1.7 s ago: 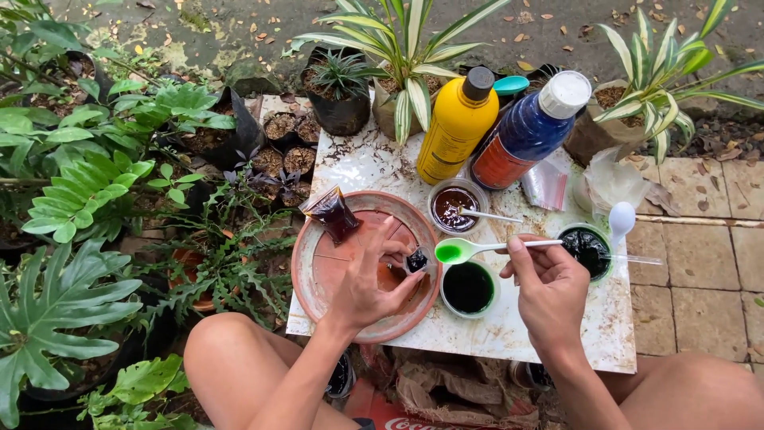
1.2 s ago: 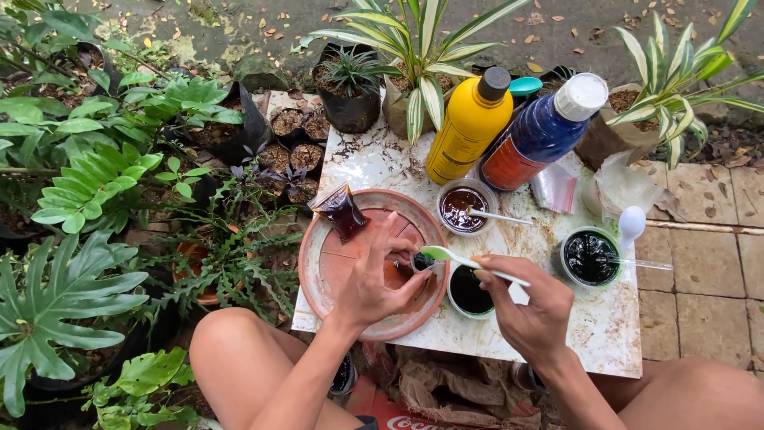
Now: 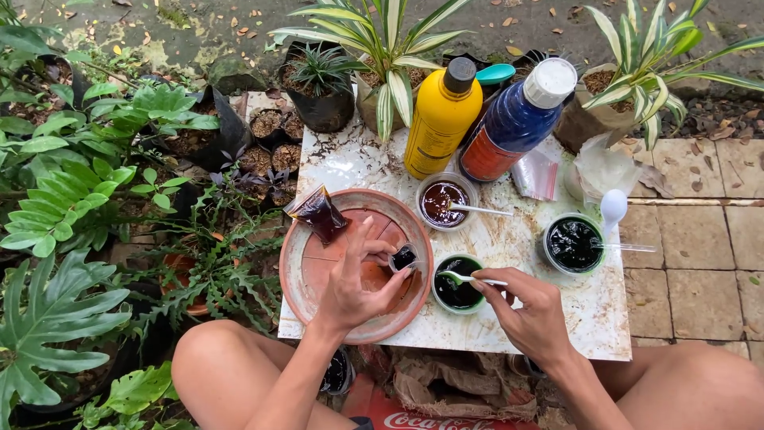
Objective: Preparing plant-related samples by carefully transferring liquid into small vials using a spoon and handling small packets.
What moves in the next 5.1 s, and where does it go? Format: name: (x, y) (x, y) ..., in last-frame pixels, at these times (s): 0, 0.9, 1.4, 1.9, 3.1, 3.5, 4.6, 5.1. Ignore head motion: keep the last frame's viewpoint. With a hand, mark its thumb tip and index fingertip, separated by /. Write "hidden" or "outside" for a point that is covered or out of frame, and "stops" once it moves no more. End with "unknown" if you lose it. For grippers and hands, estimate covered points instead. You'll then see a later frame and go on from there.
white plastic spoon with green-stained bowl: (470, 279) (487, 281) (472, 287) (493, 275) (492, 269) (496, 266) (491, 275) (498, 270)
right hand: (477, 288)/(472, 278) (500, 293)/(493, 281) (482, 298)/(472, 285) (498, 287)/(487, 273) (503, 267)/(497, 261) (506, 263)/(501, 258) (500, 272)/(496, 269) (507, 272)/(505, 262)

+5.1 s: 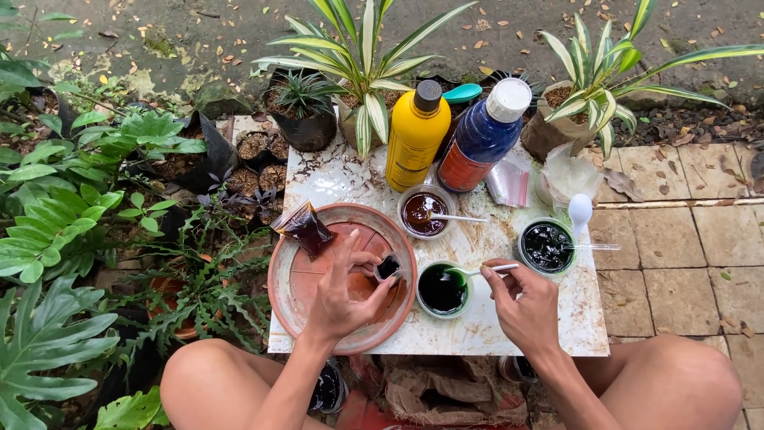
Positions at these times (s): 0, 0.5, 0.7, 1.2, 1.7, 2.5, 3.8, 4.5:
white plastic spoon with green-stained bowl: (476, 272) (473, 275) (472, 276) (470, 280) (471, 281) (471, 279) (484, 270) (450, 251)
right hand: (485, 274)/(482, 264) (481, 276)/(478, 268) (478, 277)/(475, 270) (473, 280)/(471, 277) (475, 281)/(473, 277) (476, 284)/(475, 277) (496, 266)/(490, 263) (460, 257)/(459, 244)

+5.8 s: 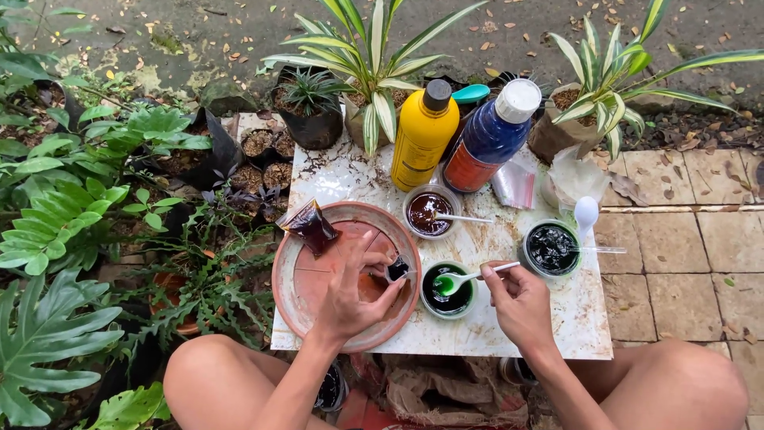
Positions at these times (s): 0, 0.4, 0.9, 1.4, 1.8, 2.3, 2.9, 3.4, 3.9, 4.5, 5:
white plastic spoon with green-stained bowl: (475, 275) (478, 272) (485, 261) (435, 266) (482, 255) (463, 278) (473, 273) (481, 264) (444, 250) (482, 253) (467, 277)
small clear plastic pouch of dark green liquid: (396, 270) (396, 270) (394, 271) (393, 272) (389, 268) (387, 264) (385, 266) (388, 267) (388, 266) (384, 264) (382, 263)
left hand: (400, 282)/(368, 231) (399, 278)/(367, 231) (397, 283)/(368, 235) (397, 284)/(366, 233) (393, 282)/(363, 231) (390, 278)/(358, 228) (389, 276)/(356, 228) (391, 280)/(360, 231) (391, 279)/(358, 230) (385, 277)/(350, 226) (384, 275)/(347, 223)
right hand: (486, 273)/(480, 271) (488, 269)/(484, 266) (507, 259)/(501, 255) (443, 276)/(440, 264) (499, 261)/(496, 249) (475, 276)/(470, 272) (486, 268)/(480, 263) (501, 262)/(497, 256) (456, 255)/(455, 244) (499, 257)/(497, 246) (480, 276)/(475, 270)

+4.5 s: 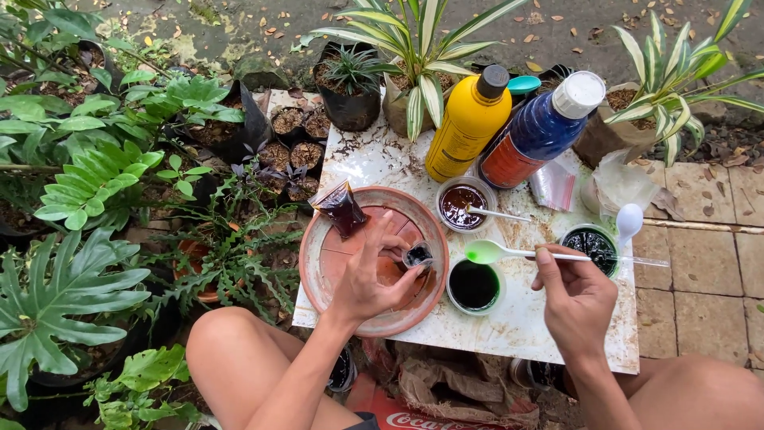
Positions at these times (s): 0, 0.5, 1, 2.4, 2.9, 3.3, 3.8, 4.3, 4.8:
white plastic spoon with green-stained bowl: (522, 253) (500, 276) (505, 274) (519, 255) (468, 255) (520, 255) (505, 274) (502, 274) (519, 265)
right hand: (540, 259)/(538, 248) (513, 276)/(508, 270) (512, 273)/(509, 266) (541, 253)/(537, 246) (475, 254)/(471, 249) (539, 258)/(534, 248) (507, 276)/(511, 266) (485, 274)/(494, 255) (437, 259)/(436, 253)

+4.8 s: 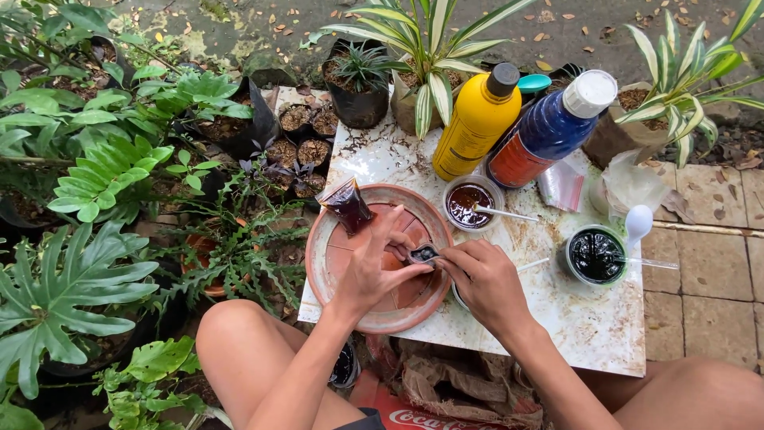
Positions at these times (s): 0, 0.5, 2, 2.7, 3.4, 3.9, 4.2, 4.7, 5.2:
left hand: (425, 266)/(399, 204) (426, 259)/(416, 209) (409, 254)/(414, 249) (418, 259)/(422, 258) (426, 263)/(431, 262) (437, 279)/(439, 259) (431, 271)/(435, 261) (428, 266)/(434, 260) (426, 276)/(422, 228)
right hand: (441, 259)/(441, 253) (447, 255)/(440, 257) (450, 259)/(442, 258) (444, 260)/(436, 260) (438, 262)/(433, 263) (442, 260)/(437, 261) (441, 262)/(436, 258) (448, 259)/(444, 246) (444, 265)/(432, 233)

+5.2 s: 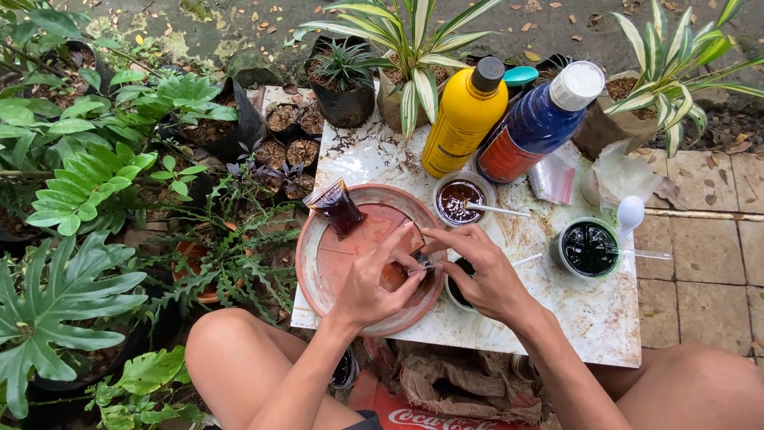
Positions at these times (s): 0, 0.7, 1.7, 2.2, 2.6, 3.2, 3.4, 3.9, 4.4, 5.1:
left hand: (418, 275)/(411, 227) (417, 277)/(413, 228) (416, 269)/(405, 219) (418, 273)/(404, 219) (418, 284)/(407, 222) (409, 257)/(400, 213) (403, 255)/(393, 213) (402, 271)/(408, 231) (426, 288)/(422, 251) (414, 277)/(411, 271)
right hand: (435, 263)/(422, 231) (439, 253)/(426, 233) (439, 255)/(422, 231) (432, 266)/(412, 253) (436, 267)/(416, 262) (442, 273)/(419, 263) (442, 274)/(421, 264) (443, 275)/(422, 265) (446, 275)/(419, 256) (441, 272)/(421, 258)

